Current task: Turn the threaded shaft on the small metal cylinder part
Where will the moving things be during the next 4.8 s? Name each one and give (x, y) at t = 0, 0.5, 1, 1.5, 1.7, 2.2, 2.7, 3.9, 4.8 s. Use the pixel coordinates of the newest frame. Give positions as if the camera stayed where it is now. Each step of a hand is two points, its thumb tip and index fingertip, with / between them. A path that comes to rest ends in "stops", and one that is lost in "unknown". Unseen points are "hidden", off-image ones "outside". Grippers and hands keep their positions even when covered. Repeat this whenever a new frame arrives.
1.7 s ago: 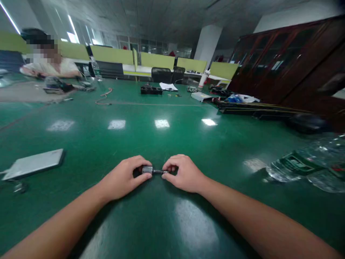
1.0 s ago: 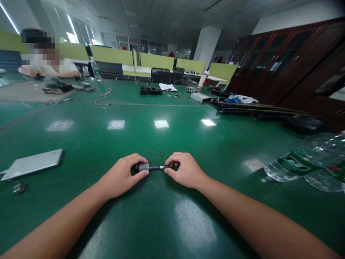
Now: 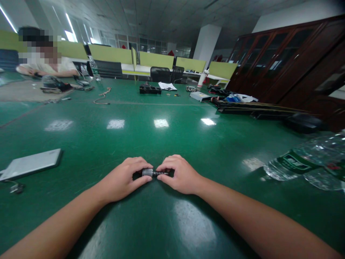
small black coil spring: (160, 173) (160, 174) (160, 175) (160, 174) (160, 174) (161, 173) (171, 166) (160, 173) (160, 174)
left hand: (152, 178)/(155, 172) (152, 179)/(155, 173) (153, 177)/(156, 173) (152, 177)/(156, 173) (152, 177)/(155, 172) (151, 175)/(153, 172) (150, 170)/(151, 168) (152, 180)/(154, 171) (152, 179)/(154, 172)
right hand: (158, 178)/(156, 174) (157, 179)/(155, 176) (159, 179)/(156, 177) (157, 180)/(158, 176) (159, 179)/(159, 176) (161, 177)/(161, 174) (168, 169)/(167, 167) (158, 179)/(155, 174) (160, 178)/(157, 175)

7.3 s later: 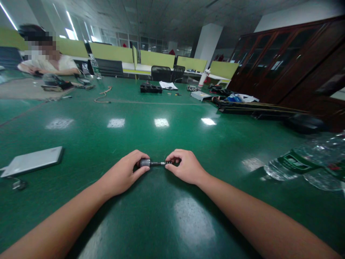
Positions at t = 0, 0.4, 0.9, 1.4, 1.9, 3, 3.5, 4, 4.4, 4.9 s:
small metal cylinder with shaft: (147, 163) (148, 164) (150, 169) (152, 171) (152, 171) (150, 169) (149, 164) (149, 165) (149, 167) (151, 172)
small black coil spring: (170, 163) (167, 164) (160, 170) (161, 172) (161, 173) (162, 170) (172, 163) (170, 163) (161, 168) (161, 172)
left hand: (150, 167)/(150, 162) (150, 167)/(151, 163) (152, 174)/(154, 167) (153, 179)/(153, 170) (154, 177)/(154, 171) (153, 173)/(152, 168) (151, 168)/(151, 165) (150, 169)/(151, 165) (151, 174)/(152, 166) (153, 181)/(152, 171)
right hand: (168, 166)/(166, 164) (165, 168)/(162, 164) (161, 173)/(158, 170) (159, 177)/(156, 172) (158, 177)/(156, 174) (162, 174)/(161, 171) (170, 166)/(168, 164) (168, 167)/(166, 165) (162, 172)/(159, 168) (159, 177)/(156, 173)

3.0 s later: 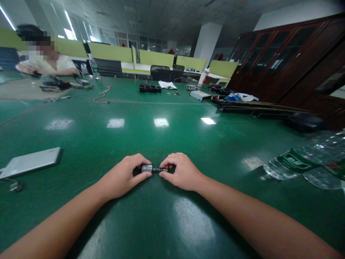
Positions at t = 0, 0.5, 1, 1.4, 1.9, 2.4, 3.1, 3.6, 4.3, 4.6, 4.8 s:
small black coil spring: (161, 170) (171, 163) (169, 164) (160, 168) (160, 172) (160, 173) (160, 172) (163, 168) (170, 161) (168, 165) (160, 169)
left hand: (152, 173)/(151, 169) (149, 168)/(150, 165) (149, 169)/(150, 165) (150, 174)/(151, 167) (152, 181)/(151, 171) (152, 180)/(151, 172) (152, 178)/(151, 171) (151, 175)/(150, 169) (149, 170)/(147, 166) (149, 172)/(148, 166) (150, 176)/(150, 167)
right hand: (161, 174)/(160, 171) (169, 166)/(167, 165) (167, 167)/(165, 165) (161, 172)/(159, 168) (158, 178)/(155, 173) (158, 178)/(156, 175) (160, 178)/(159, 173) (163, 172)/(161, 170) (169, 164)/(166, 163) (165, 167)/(163, 165) (161, 172)/(158, 168)

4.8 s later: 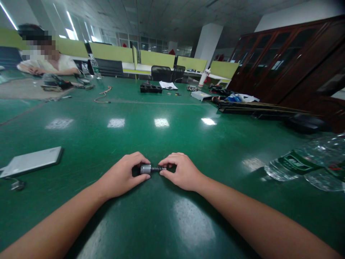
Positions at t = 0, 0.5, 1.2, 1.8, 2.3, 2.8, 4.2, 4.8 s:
small black coil spring: (160, 169) (159, 173) (159, 174) (159, 172) (162, 170) (168, 166) (161, 168) (161, 173)
right hand: (161, 172)/(159, 168) (157, 177)/(154, 173) (160, 178)/(157, 175) (159, 179)/(159, 173) (163, 174)/(161, 171) (167, 168)/(164, 167) (161, 172)/(159, 168) (158, 178)/(156, 173)

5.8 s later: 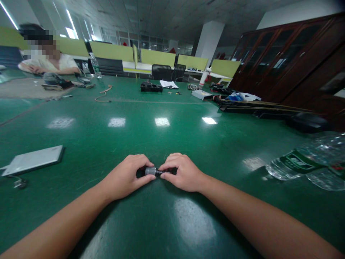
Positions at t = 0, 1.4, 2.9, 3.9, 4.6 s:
small metal cylinder with shaft: (152, 170) (151, 170) (146, 164) (148, 168) (152, 171)
small black coil spring: (162, 172) (161, 172) (170, 163) (159, 169) (161, 172)
left hand: (154, 177)/(153, 170) (153, 176)/(152, 169) (148, 167)/(147, 164) (151, 173)/(150, 167) (154, 175)/(154, 171)
right hand: (161, 176)/(157, 174) (161, 177)/(159, 173) (169, 166)/(167, 165) (161, 172)/(158, 169) (159, 175)/(157, 172)

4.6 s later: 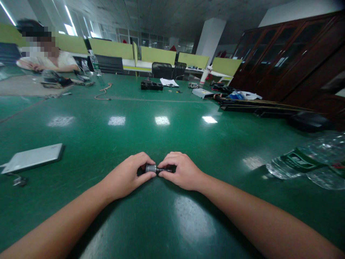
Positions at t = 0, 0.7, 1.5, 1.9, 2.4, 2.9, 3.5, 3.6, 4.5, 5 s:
small metal cylinder with shaft: (153, 169) (152, 169) (149, 166) (148, 165) (146, 161) (148, 167) (151, 169) stops
small black coil spring: (162, 170) (162, 170) (162, 168) (163, 167) (171, 160) (160, 167) (161, 169) stops
left hand: (155, 174)/(155, 169) (155, 174)/(154, 169) (151, 171)/(151, 166) (150, 169)/(150, 166) (148, 165)/(147, 161) (149, 174)/(152, 164) (153, 176)/(155, 168) (154, 177)/(156, 167) (154, 175)/(155, 168) (155, 174)/(155, 168)
right hand: (159, 174)/(157, 171) (161, 174)/(159, 171) (164, 172)/(161, 169) (165, 170)/(162, 168) (169, 164)/(165, 162) (162, 171)/(159, 167) (161, 173)/(157, 169) (160, 174)/(156, 170) (162, 175)/(158, 172) (163, 174)/(160, 171)

